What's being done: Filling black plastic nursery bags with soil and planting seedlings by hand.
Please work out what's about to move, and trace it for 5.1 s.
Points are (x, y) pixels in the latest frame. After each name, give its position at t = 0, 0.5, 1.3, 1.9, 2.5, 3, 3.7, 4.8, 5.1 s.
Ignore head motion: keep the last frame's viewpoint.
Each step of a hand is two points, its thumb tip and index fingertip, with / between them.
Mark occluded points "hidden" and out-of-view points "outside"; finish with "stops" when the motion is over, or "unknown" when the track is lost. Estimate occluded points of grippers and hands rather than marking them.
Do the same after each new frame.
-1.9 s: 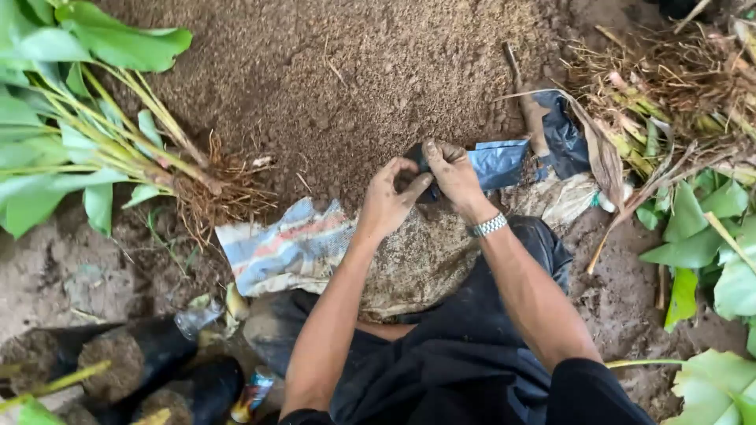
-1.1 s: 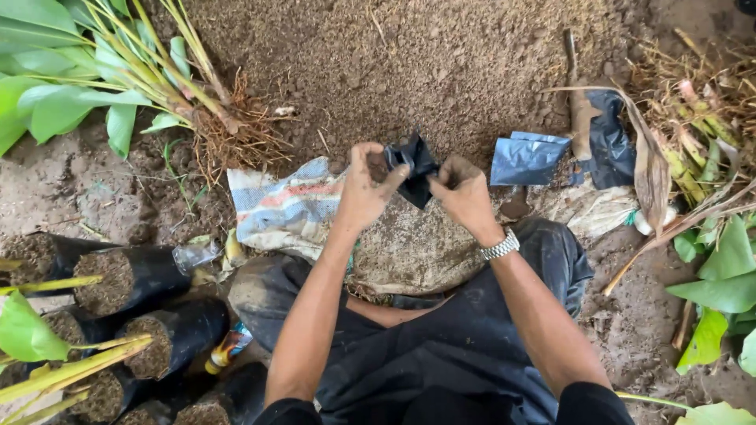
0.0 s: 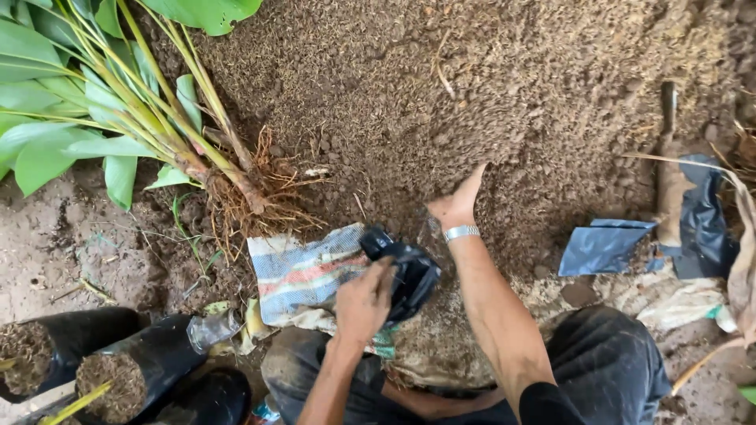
black plastic nursery bag: (408, 274) (428, 297) (407, 278) (419, 286) (474, 306) (472, 316) (476, 316) (470, 314) (479, 312)
left hand: (388, 275)/(394, 267) (424, 278)/(427, 273) (381, 257)/(385, 252) (395, 279)/(393, 267) (442, 289)/(436, 273) (444, 301)/(441, 287) (450, 300)/(442, 284) (452, 281)/(446, 268) (464, 273)/(465, 267)
right hand: (482, 176)/(449, 187) (457, 200)/(451, 208) (462, 236)/(457, 229) (421, 239)/(426, 209) (505, 248)/(517, 227) (521, 236)/(503, 239) (520, 247)/(501, 240) (557, 246)/(516, 258) (580, 168)/(522, 187)

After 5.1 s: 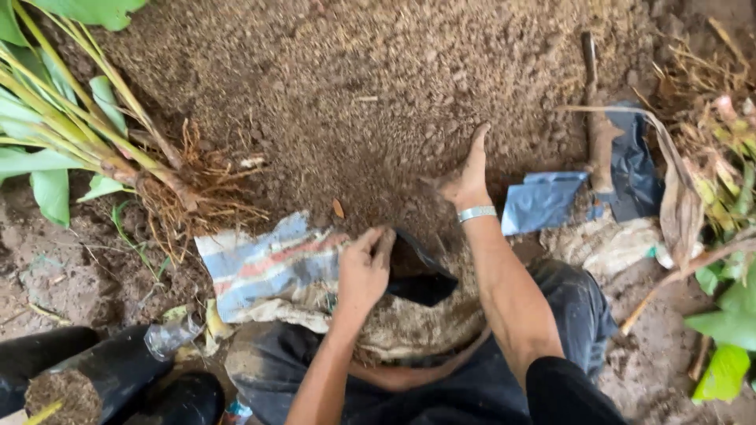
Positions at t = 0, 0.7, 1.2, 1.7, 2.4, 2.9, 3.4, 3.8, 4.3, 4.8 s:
black plastic nursery bag: (418, 272) (418, 260) (382, 265) (385, 260) (389, 273) (389, 273) (389, 273) (401, 268) (386, 284) (395, 277)
left hand: (391, 233)/(395, 229) (387, 224)/(387, 214) (361, 235)/(356, 216) (358, 231)/(367, 221) (321, 194)/(321, 187) (301, 81)/(279, 91) (392, 147)/(387, 124) (374, 255)/(374, 237) (363, 242)/(376, 217) (372, 263)/(370, 237)
right hand: (498, 116)/(456, 146) (460, 188)/(447, 190) (408, 262)/(407, 253) (391, 250)/(419, 211) (429, 89)/(431, 87) (334, 13)/(358, 30) (452, 199)/(454, 193) (467, 242)/(494, 230) (430, 254)/(422, 247) (405, 272)/(419, 237)

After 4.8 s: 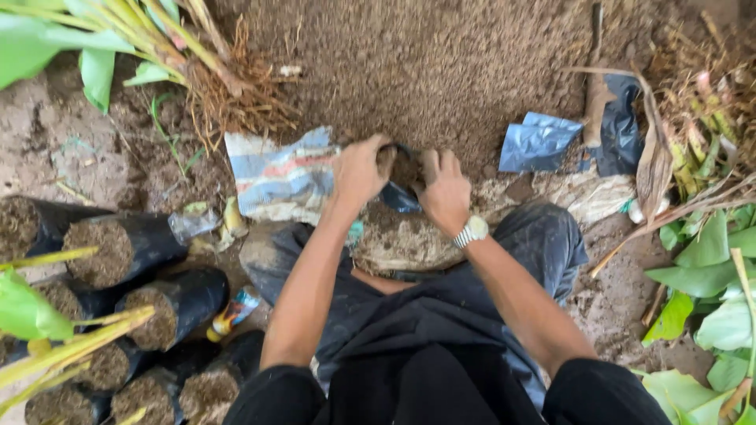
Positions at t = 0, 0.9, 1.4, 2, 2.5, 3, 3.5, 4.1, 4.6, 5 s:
black plastic nursery bag: (402, 181) (411, 181) (411, 181) (405, 196) (408, 181) (429, 151) (404, 190) (403, 189) (418, 184) (402, 190)
left hand: (385, 162)/(386, 140) (405, 81)/(373, 88) (444, 107)/(431, 80) (389, 154)/(389, 156) (390, 157)/(391, 161) (395, 164)/(387, 125) (390, 192)/(360, 170) (369, 192)/(354, 171) (393, 178)/(395, 173) (326, 111)/(320, 108)
right hand: (410, 182)/(427, 150) (466, 97)/(453, 115) (469, 82)/(451, 98) (422, 171)/(416, 175) (411, 195)/(419, 191) (458, 159)/(465, 149) (425, 181)/(446, 196) (436, 174)/(433, 172) (416, 171)/(437, 155) (426, 167)/(422, 161)

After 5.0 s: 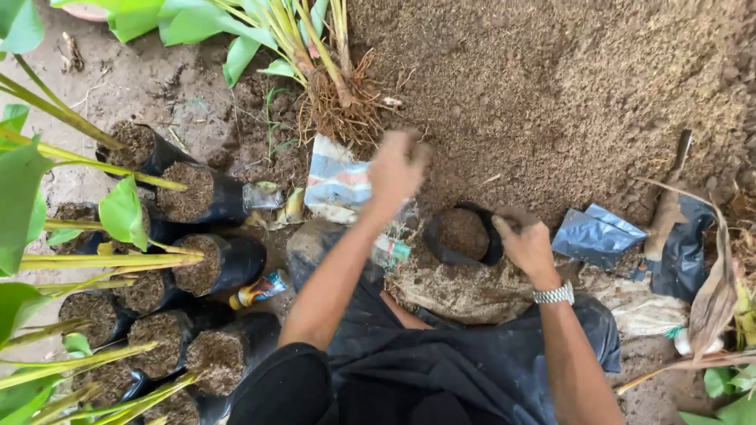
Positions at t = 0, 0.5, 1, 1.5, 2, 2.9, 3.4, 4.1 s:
seedling with a long forked green stem: (315, 42) (309, 15) outside (673, 94) (665, 166) (650, 192) (615, 166) (497, 145)
left hand: (425, 144)/(420, 140) (355, 80)/(349, 89) (448, 115)/(440, 88) (481, 192)/(489, 147) (454, 222)/(465, 205) (461, 215)/(463, 204) (444, 221)/(449, 192) (479, 232)/(484, 223)
right hand: (493, 222)/(491, 215) (501, 223)/(504, 222) (517, 166)/(519, 157) (553, 163)/(551, 165) (559, 192)/(556, 198) (522, 227)/(513, 230) (500, 227)/(496, 222) (471, 239)/(491, 206)

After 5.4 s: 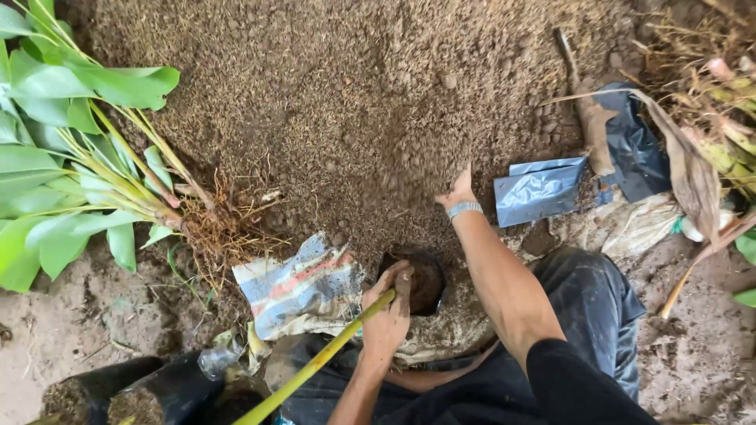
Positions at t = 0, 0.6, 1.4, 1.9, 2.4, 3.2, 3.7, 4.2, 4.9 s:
black plastic nursery bag: (416, 281) (420, 308) (420, 287) (413, 285) (415, 275) (421, 281) (431, 306) (413, 286) (418, 286)
seedling with a long forked green stem: (310, 369) (300, 345) (304, 360) (351, 319) (367, 278) outside outside (295, 347) (361, 316)
left hand: (402, 273)/(409, 261) (405, 282)/(363, 239) (407, 284)/(399, 258) (410, 280)/(400, 266) (418, 281)/(406, 284) (408, 278)/(396, 248) (408, 276)/(359, 242) (407, 273)/(401, 248) (406, 277)/(400, 247)
right hand: (458, 155)/(463, 165) (428, 203)/(443, 201) (426, 265)/(443, 275) (438, 295)/(437, 286) (427, 249)/(429, 245) (380, 210)/(402, 172) (392, 222)/(381, 221) (426, 258)/(443, 271) (449, 279)/(454, 277)

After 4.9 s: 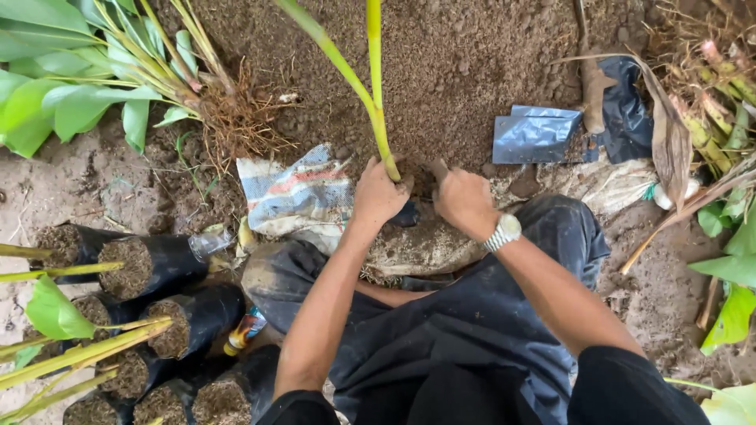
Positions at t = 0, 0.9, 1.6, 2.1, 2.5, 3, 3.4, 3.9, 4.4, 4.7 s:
seedling with a long forked green stem: (376, 112) (438, 89) (445, 79) (464, 76) (465, 76) (465, 76) (465, 76) (465, 76) (463, 79) (453, 80)
left hand: (404, 182)/(402, 158) (388, 198)/(394, 183) (382, 166)/(373, 157) (414, 187)/(411, 165) (360, 122)/(354, 116) (423, 108)/(430, 110) (420, 125)/(431, 98) (383, 161)/(388, 163) (386, 190)/(389, 157) (362, 201)/(377, 190)
right hand: (440, 196)/(445, 195) (424, 180)/(429, 176) (396, 143)/(414, 130) (402, 158)/(407, 157) (486, 141)/(486, 148) (471, 118)/(454, 129) (447, 180)/(452, 170) (419, 139)/(420, 138) (424, 182)/(412, 167) (419, 203)/(436, 205)

